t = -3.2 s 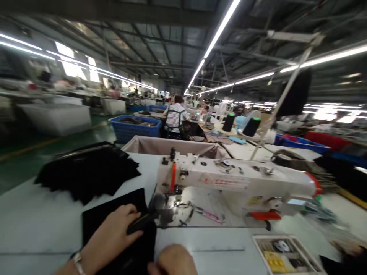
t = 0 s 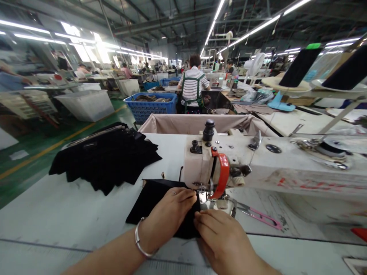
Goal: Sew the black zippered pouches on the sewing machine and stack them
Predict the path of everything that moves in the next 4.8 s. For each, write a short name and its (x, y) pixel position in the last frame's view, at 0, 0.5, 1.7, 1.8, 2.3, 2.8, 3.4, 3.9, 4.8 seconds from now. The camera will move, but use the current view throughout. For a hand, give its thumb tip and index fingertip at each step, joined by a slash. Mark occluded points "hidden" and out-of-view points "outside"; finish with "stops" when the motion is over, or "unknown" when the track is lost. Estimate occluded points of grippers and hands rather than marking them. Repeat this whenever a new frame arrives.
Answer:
black zippered pouch: (165, 208) (166, 207) (168, 198) (169, 197) (170, 197) (171, 197) (168, 191) stops
left hand: (192, 206)/(201, 203) (195, 236)/(200, 203) (194, 220)/(201, 213) (194, 219)/(202, 211) (196, 221)/(200, 220) (190, 213)/(198, 220) (197, 207)/(199, 204) (195, 203)/(199, 203) (195, 204)/(200, 203)
right hand: (202, 231)/(191, 224) (219, 236)/(197, 226) (206, 236)/(192, 229) (208, 236)/(193, 228) (213, 235)/(203, 238) (226, 224)/(216, 223) (231, 210)/(227, 209) (213, 206)/(205, 203) (215, 206)/(204, 204)

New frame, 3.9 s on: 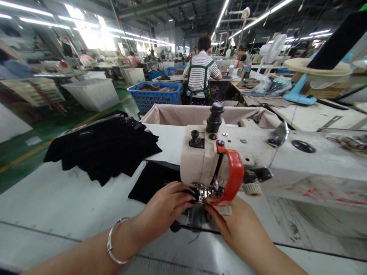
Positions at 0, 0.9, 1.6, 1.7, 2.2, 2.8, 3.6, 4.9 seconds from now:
left hand: (194, 201)/(198, 201) (194, 202)/(199, 201) (193, 202)/(199, 201) (193, 203)/(200, 201) (192, 203)/(199, 200) (193, 214)/(200, 214) (192, 217)/(199, 218) (194, 222)/(196, 223)
right hand: (214, 206)/(205, 202) (216, 206)/(204, 203) (217, 207)/(205, 206) (217, 207)/(206, 207) (217, 207)/(207, 205) (206, 233)/(196, 223) (212, 236)/(199, 228) (215, 238)/(195, 227)

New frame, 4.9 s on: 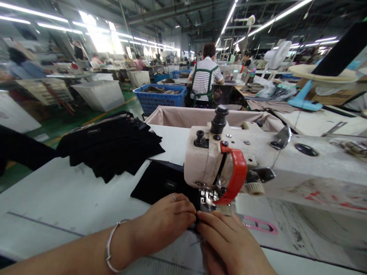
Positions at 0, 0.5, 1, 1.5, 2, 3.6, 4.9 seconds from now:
black zippered pouch: (169, 189) (170, 179) (172, 171) (159, 195) (154, 225) (177, 214) (175, 216)
right hand: (215, 241)/(195, 228) (210, 231)/(197, 208) (206, 221)/(198, 202) (206, 222)/(197, 207) (202, 222)/(193, 202) (206, 215)/(199, 214) outside

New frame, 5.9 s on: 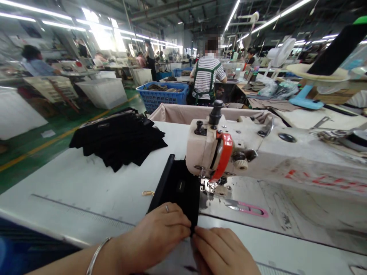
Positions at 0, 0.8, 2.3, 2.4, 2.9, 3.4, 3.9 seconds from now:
black zippered pouch: (178, 195) (182, 172) (167, 203) (167, 204) (172, 186) (174, 172) (172, 180)
left hand: (184, 235)/(193, 240) (193, 195)/(199, 197) (194, 237)/(202, 223) (194, 237)/(202, 223) (196, 214)/(202, 203) (194, 196)/(198, 190) (197, 199)/(201, 199)
right hand: (201, 249)/(192, 241) (204, 210)/(196, 200) (211, 215)/(197, 209) (212, 215)/(197, 210) (212, 210)/(199, 195) (214, 203)/(206, 190) (208, 202)/(200, 198)

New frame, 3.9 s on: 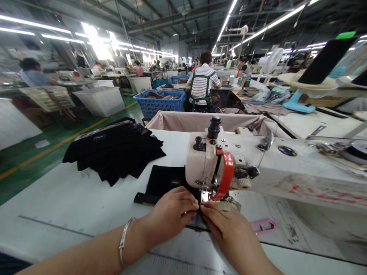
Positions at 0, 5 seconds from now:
black zippered pouch: (172, 192) (109, 143)
left hand: (199, 212)/(203, 212) (151, 274)/(163, 246)

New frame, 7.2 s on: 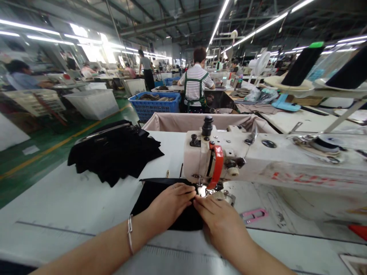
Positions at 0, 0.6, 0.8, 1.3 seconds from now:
left hand: (190, 203)/(199, 200) (191, 201)/(202, 199) (193, 199)/(202, 196) (193, 228)/(200, 198)
right hand: (207, 214)/(193, 202) (206, 214)/(193, 203) (206, 213)/(193, 202) (223, 223)/(200, 207)

